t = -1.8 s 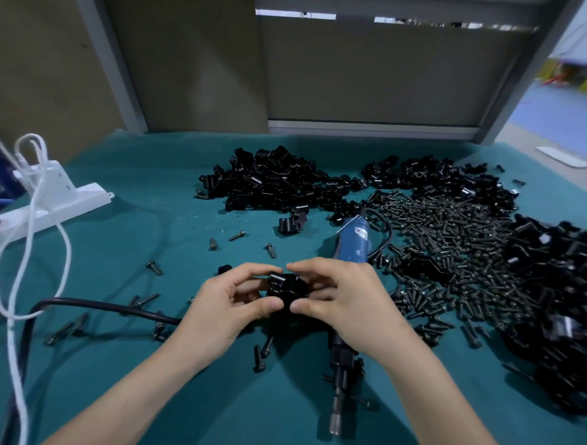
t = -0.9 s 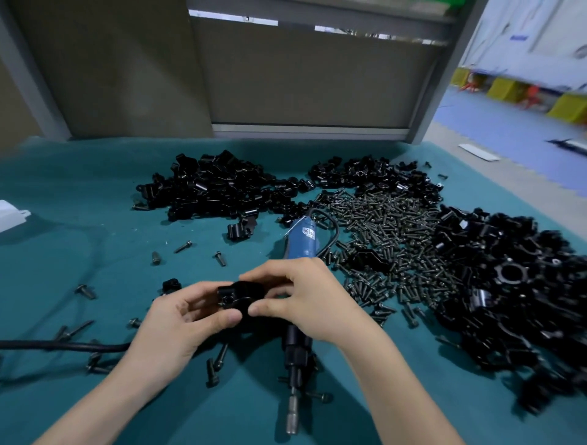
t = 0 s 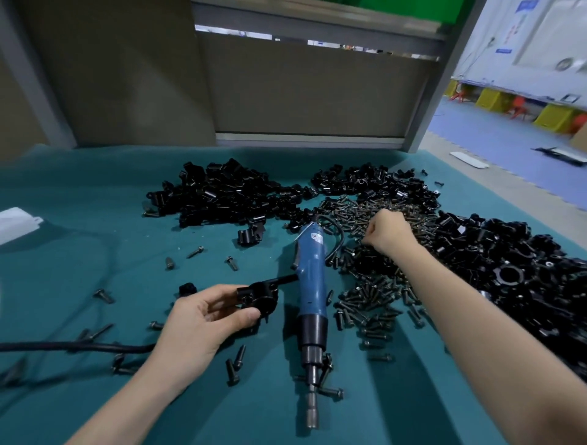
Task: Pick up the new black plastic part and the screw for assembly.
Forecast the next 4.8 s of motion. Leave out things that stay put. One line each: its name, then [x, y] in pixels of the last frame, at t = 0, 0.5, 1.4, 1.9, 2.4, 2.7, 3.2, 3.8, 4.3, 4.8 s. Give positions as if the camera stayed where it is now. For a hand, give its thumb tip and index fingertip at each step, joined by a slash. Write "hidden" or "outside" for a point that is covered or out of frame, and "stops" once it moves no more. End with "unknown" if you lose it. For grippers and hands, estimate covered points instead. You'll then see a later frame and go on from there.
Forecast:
black plastic ring clamp: [259, 297] [262, 295] [257, 305] [268, 302] [264, 298] [263, 299] [261, 298] [263, 300] [260, 299] [241, 281]
dark metal screw: hidden hidden hidden [247, 307] [253, 295] [253, 296] [254, 296] [255, 298] [253, 298] [235, 284]
dark metal screw: hidden hidden hidden hidden hidden hidden [277, 272] [276, 285] [271, 272] [265, 258]
left hand: [259, 315]/[260, 292] [263, 314]/[259, 292] [267, 316]/[267, 301] [268, 329]/[271, 299] [261, 316]/[261, 294] [262, 317]/[263, 293] [264, 319]/[263, 296] [266, 320]/[267, 290] [263, 320]/[264, 287] [251, 298]/[243, 264]
right hand: [371, 238]/[371, 239] [373, 236]/[368, 237] [245, 294]/[248, 285] [251, 299]/[250, 291] [436, 247]/[425, 254] [420, 266]/[414, 253] [279, 278]/[274, 271] [277, 286]/[277, 284] [268, 284]/[287, 283] [239, 266]/[250, 282]

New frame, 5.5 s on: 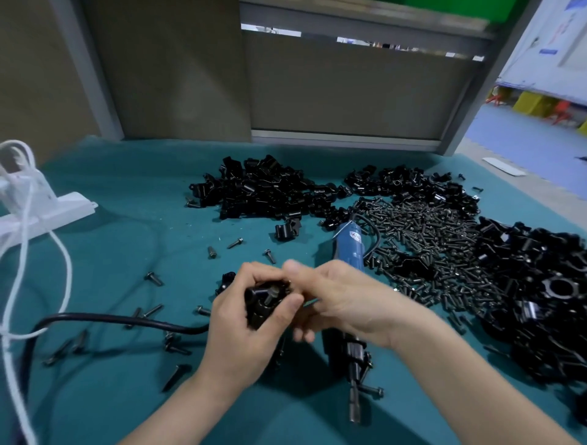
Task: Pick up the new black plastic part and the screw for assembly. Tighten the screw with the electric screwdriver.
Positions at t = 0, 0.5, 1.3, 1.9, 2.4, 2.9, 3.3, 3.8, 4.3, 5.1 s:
black plastic ring clamp: [265, 302] [259, 300] [254, 289] [262, 297] [258, 294] [256, 293] [254, 291] [253, 292] [259, 308] [246, 291]
blue electric screwdriver: [349, 307] [353, 296] [355, 198] [345, 199] [343, 197] [341, 195] [337, 194] [337, 192] [342, 194] [349, 196]
dark metal screw: [272, 293] [265, 292] [261, 280] hidden hidden hidden hidden hidden hidden hidden
dark metal screw: [296, 271] [285, 285] hidden hidden hidden hidden hidden hidden [285, 298] hidden
left hand: [300, 290]/[287, 281] [290, 292]/[277, 299] [282, 285]/[265, 297] [293, 297]/[273, 307] [291, 293]/[277, 304] [289, 293]/[279, 304] [287, 292]/[278, 302] [286, 291]/[277, 301] [282, 286]/[276, 299] [256, 268]/[255, 279]
right hand: [276, 263]/[281, 310] [336, 263]/[355, 260] [361, 158]/[361, 163] [343, 160]/[349, 166] [347, 155]/[351, 158] [347, 155]/[350, 156] [344, 154]/[346, 154] [343, 152]/[344, 151] [358, 153]/[356, 149] [363, 153]/[361, 151]

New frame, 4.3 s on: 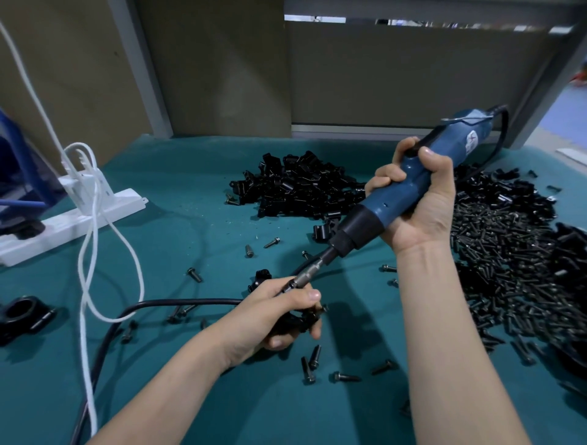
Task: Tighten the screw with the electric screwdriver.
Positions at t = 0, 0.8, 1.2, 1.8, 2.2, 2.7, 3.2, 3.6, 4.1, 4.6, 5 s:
black plastic ring clamp: [293, 317] [281, 298] [279, 301] [281, 307] [280, 309] [279, 309] [279, 309] [279, 308] [294, 307] [310, 307] [316, 309]
blue electric screwdriver: [390, 198] [397, 201] [394, 198] [399, 198] [396, 199] [388, 201] [386, 201] [382, 203] [416, 213] [419, 203] [415, 201]
left hand: [318, 297]/[312, 309] [292, 275]/[291, 285] [291, 276]/[281, 294] [299, 284]/[288, 301] [304, 286]/[292, 310] stops
right hand: [411, 151]/[409, 147] [416, 152]/[414, 149] [412, 150]/[409, 146] [430, 148]/[418, 125] [423, 147]/[413, 131] [411, 152]/[404, 137] [410, 154]/[400, 137] [401, 154]/[394, 140] [451, 139]/[430, 116] [452, 163]/[444, 153] [441, 153]/[436, 150]

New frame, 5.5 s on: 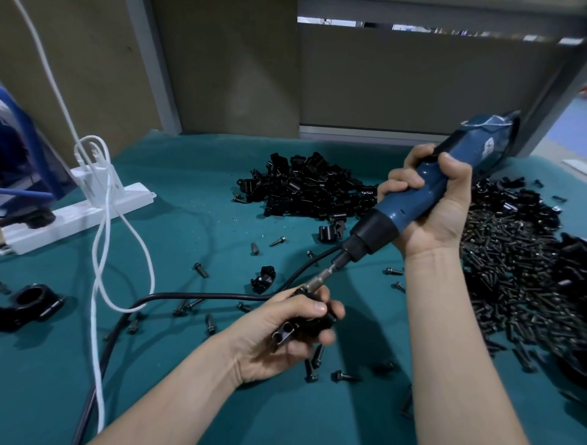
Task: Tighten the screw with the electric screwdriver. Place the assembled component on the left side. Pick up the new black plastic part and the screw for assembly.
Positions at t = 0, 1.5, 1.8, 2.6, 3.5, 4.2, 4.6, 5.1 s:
black plastic ring clamp: [305, 321] [53, 267] hidden hidden hidden [85, 283] stops
blue electric screwdriver: [405, 204] [381, 267] [376, 267] [392, 307] stops
black plastic clamp half: hidden hidden hidden hidden [441, 192] [314, 275] [329, 286] [340, 292]
black plastic clamp half: hidden hidden hidden hidden [479, 195] [347, 245] [345, 276] [348, 284]
left hand: [333, 322]/[330, 305] [86, 242]/[80, 261] [53, 198]/[61, 182] [387, 176]/[382, 185] [470, 173]/[467, 188] [340, 293]/[336, 270] [353, 298]/[349, 277] [342, 303]/[351, 272]
right hand: [444, 160]/[426, 151] [394, 201]/[382, 224] [370, 205]/[365, 227] [430, 228]/[436, 259] [465, 208]/[485, 168] [340, 259]/[350, 244] [335, 289]/[337, 271] [338, 303]/[343, 284]

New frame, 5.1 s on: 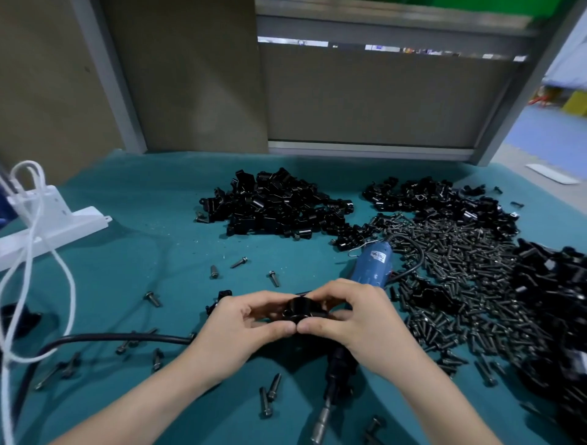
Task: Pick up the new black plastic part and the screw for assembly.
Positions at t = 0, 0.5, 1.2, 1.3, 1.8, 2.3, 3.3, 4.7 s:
black plastic clamp half: [295, 316] [300, 316] [300, 315] [300, 315] [299, 315] [301, 316] [292, 324] [302, 326]
left hand: [296, 328]/[306, 294] [295, 330]/[303, 297] [293, 330]/[297, 300] [294, 330]/[297, 299] [293, 328]/[296, 298] [295, 330]/[298, 302] [298, 328]/[295, 324] [298, 336]/[302, 319]
right hand: [294, 328]/[300, 306] [300, 332]/[306, 306] [324, 306]/[324, 261] [388, 238]/[389, 227] [464, 250]/[451, 253] [457, 264]/[452, 265] [290, 302]/[268, 298] [269, 315]/[302, 299]

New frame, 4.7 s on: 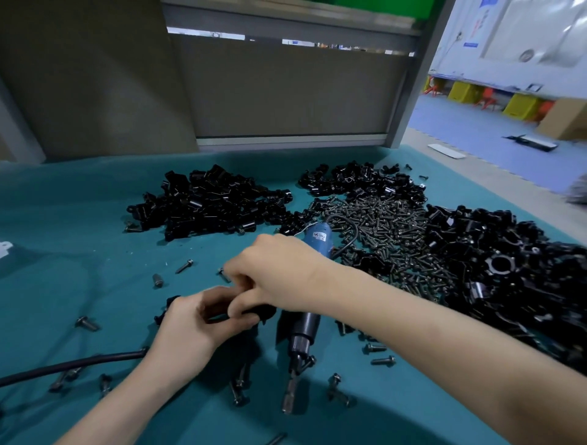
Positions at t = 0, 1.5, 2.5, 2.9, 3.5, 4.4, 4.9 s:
blue electric screwdriver: [307, 305] [307, 305] [307, 305] [307, 305] [307, 305] [307, 305] [302, 291]
black plastic clamp half: [260, 312] [259, 303] [260, 302] [264, 304] [245, 283] [216, 311] [220, 313]
black plastic clamp half: hidden [261, 293] [261, 291] [265, 293] [247, 272] [219, 301] [223, 303]
dark metal screw: hidden [242, 295] [242, 292] [247, 296] [235, 281] hidden hidden
dark metal screw: hidden hidden [267, 277] [256, 284] [258, 258] [241, 292] [247, 300]
left hand: [257, 322]/[258, 305] [253, 319]/[255, 296] [253, 316]/[253, 295] [256, 319]/[256, 294] [256, 291]/[242, 269] [242, 294]/[241, 294] [241, 300]/[247, 300]
right hand: [225, 308]/[255, 285] [387, 218]/[382, 220] [266, 272]/[259, 272] [266, 284]/[270, 286] [249, 271]/[244, 277] [277, 261]/[295, 275] [285, 270]/[301, 281]

